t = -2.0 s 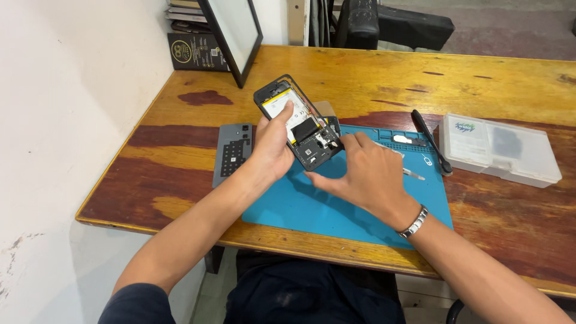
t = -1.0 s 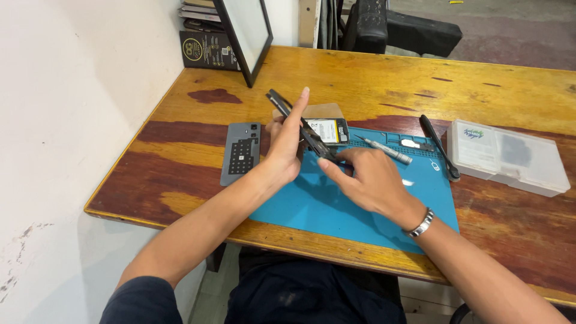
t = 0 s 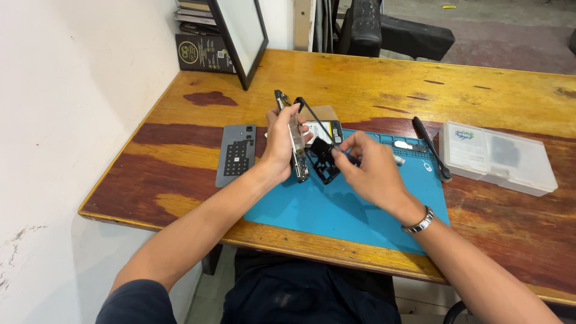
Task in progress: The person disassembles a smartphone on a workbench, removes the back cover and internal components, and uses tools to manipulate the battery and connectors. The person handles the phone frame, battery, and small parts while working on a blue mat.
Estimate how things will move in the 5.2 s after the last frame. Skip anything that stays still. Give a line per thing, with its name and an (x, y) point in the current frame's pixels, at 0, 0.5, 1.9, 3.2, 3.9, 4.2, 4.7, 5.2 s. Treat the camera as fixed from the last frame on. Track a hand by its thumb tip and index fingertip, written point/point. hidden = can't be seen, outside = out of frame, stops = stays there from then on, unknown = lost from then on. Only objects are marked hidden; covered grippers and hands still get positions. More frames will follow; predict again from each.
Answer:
opened smartphone body with battery: (293, 137) (285, 131) (301, 156) (311, 191) stops
black plastic phone frame: (318, 140) (347, 110) (364, 123) stops
blue-handled metal pry tool: (351, 158) hidden (373, 145) (359, 147) (364, 148) (368, 143) (358, 160) (364, 163)
left hand: (295, 106)/(291, 112) (268, 98)/(296, 105) (301, 111)/(307, 110) (308, 214)/(322, 170) (316, 192)/(315, 176) (320, 177)/(319, 174) (326, 179)/(323, 165) (319, 209)/(321, 182)
right hand: (334, 151)/(344, 152) (373, 121)/(383, 122) (376, 135)/(380, 143) (357, 133)/(356, 134) (359, 133)/(361, 136) (373, 123)/(369, 139) (355, 144)/(357, 157) (368, 144)/(366, 158)

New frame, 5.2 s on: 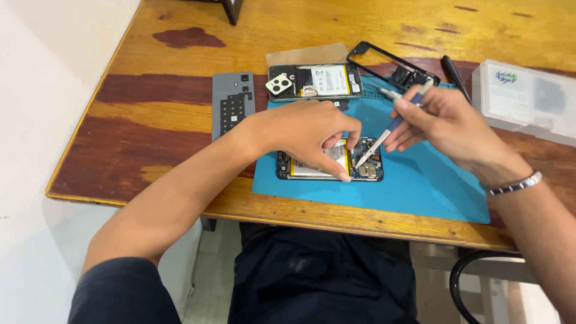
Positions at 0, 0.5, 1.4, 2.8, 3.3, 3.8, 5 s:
blue-handled metal pry tool: (394, 124) (391, 133) (396, 130) (410, 123) (415, 119) (437, 117) hidden
black cleaning brush: (460, 86) (460, 86) (460, 86) (460, 86) (460, 86) (460, 86) (456, 100)
left hand: (343, 184)/(342, 149) (341, 186)/(341, 150) (343, 188)/(345, 159) (349, 190)/(356, 164) (341, 203)/(353, 166) (341, 203)/(348, 167) (339, 197)/(343, 171)
right hand: (402, 101)/(396, 118) (399, 108)/(394, 130) (409, 106)/(398, 124) (425, 93)/(416, 114) (425, 93)/(416, 113) (460, 69)/(438, 104) (456, 119)/(472, 116)

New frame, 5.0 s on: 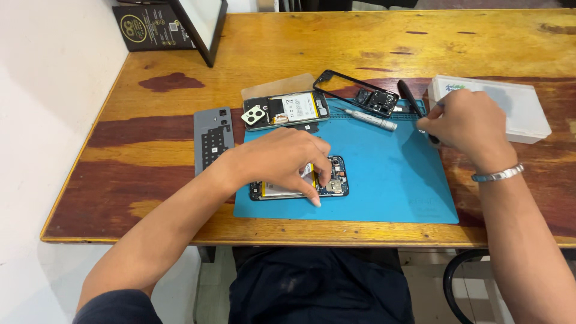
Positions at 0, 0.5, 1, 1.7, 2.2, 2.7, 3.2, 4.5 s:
blue-handled metal pry tool: hidden (415, 128) (422, 117) (390, 164) (383, 159) (373, 160) (372, 161) (367, 162)
black cleaning brush: (417, 110) (354, 132) (376, 117) (369, 175) (367, 159) (358, 162) (356, 163) (347, 166)
left hand: (314, 210)/(317, 185) (312, 210)/(323, 178) (311, 211)/(315, 186) (306, 199)/(313, 182) (309, 199)/(307, 172) (308, 197)/(303, 177) (309, 196)/(291, 177) (308, 198)/(287, 177)
right hand: (420, 126)/(435, 122) (396, 139)/(384, 120) (374, 124)/(373, 114) (365, 185)/(374, 184) (359, 175)/(373, 174) (348, 174)/(370, 176) (351, 176)/(364, 176) (342, 176)/(364, 174)

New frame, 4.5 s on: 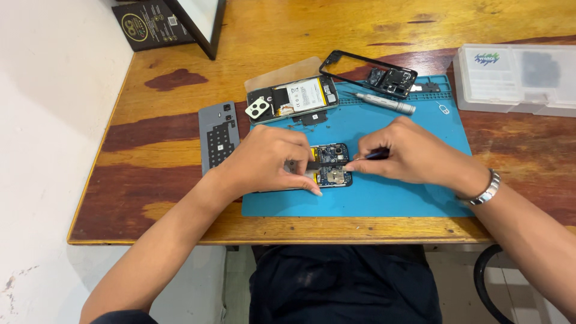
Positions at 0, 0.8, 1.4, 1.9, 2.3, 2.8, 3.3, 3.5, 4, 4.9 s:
blue-handled metal pry tool: (379, 153) (381, 154) (383, 149) (392, 147) (393, 148) (388, 159) (382, 163) (389, 163) (399, 158) (387, 157)
black cleaning brush: (353, 163) (356, 162) (361, 153) (369, 154) (370, 153) (365, 168) (361, 169) (364, 175) (373, 171) (367, 170)
left hand: (315, 196)/(292, 174) (319, 197)/(322, 161) (319, 195)/(314, 168) (317, 198)/(278, 174) (319, 206)/(309, 179) (318, 201)/(315, 186) (316, 201)/(307, 183) (315, 200)/(295, 182) (314, 205)/(317, 186) (313, 193)/(312, 170)
right hand: (353, 170)/(377, 166) (355, 173)/(369, 166) (354, 163)/(362, 155) (363, 165)/(380, 158) (366, 165)/(385, 162) (359, 176)/(380, 170) (352, 181)/(373, 180) (359, 183)/(383, 182) (372, 180)/(396, 175) (364, 182)/(383, 175)

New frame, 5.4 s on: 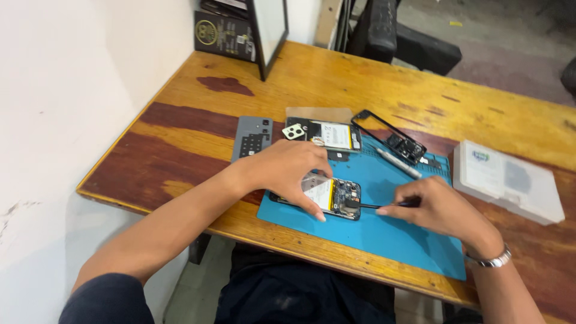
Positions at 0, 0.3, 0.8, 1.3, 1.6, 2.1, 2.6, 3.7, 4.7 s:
opened smartphone body with battery: (317, 193) (315, 198) (315, 204) (317, 205) (316, 211) (316, 208) (317, 205) (321, 203) (322, 203)
blue-handled metal pry tool: (407, 202) (405, 192) (401, 176) (397, 161) (386, 169) (388, 169) (390, 164) (381, 160) (376, 162)
black cleaning brush: (385, 207) (391, 191) (408, 195) stops
left hand: (317, 222)/(323, 178) (316, 224)/(310, 182) (319, 231)/(323, 186) (331, 233)/(344, 190) (332, 241)/(343, 199) (329, 238)/(346, 195) (332, 233)/(345, 189) (334, 234)/(345, 188) (331, 235)/(329, 184)
right hand: (378, 215)/(404, 214) (386, 197)/(394, 190) (395, 172)/(405, 174) (406, 146)/(396, 159) (392, 149)/(384, 166) (396, 153)/(388, 160) (400, 146)/(394, 157) (393, 145)/(386, 154) (386, 147)/(379, 156)

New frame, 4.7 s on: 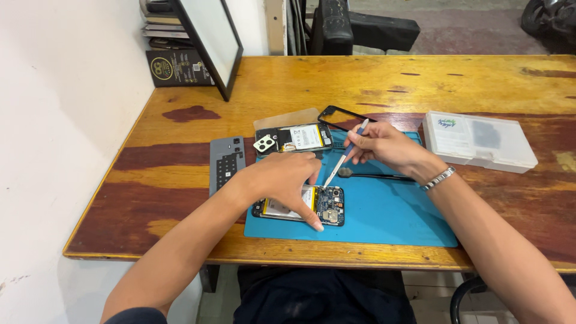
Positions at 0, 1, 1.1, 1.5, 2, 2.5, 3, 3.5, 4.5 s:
blue-handled metal pry tool: (347, 152) (344, 156) (344, 155) (384, 119) (389, 152) hidden hidden hidden hidden
black cleaning brush: (382, 176) (382, 176) (382, 176) (382, 176) (381, 177) (381, 152) (378, 155) (378, 155) (361, 144)
left hand: (315, 233)/(305, 184) (313, 232)/(308, 188) (312, 233)/(307, 189) (332, 201)/(335, 181) (333, 200)/(333, 193) (334, 192)/(332, 189) (333, 198)/(336, 190) (334, 197)/(332, 192) (313, 131)/(320, 142)
right hand: (351, 135)/(348, 145) (344, 138)/(345, 153) (346, 135)/(346, 151) (391, 90)/(379, 110) (376, 187)/(381, 170) (374, 152)/(377, 153) (369, 155)/(378, 160) (369, 155)/(377, 160) (356, 144)/(369, 154)

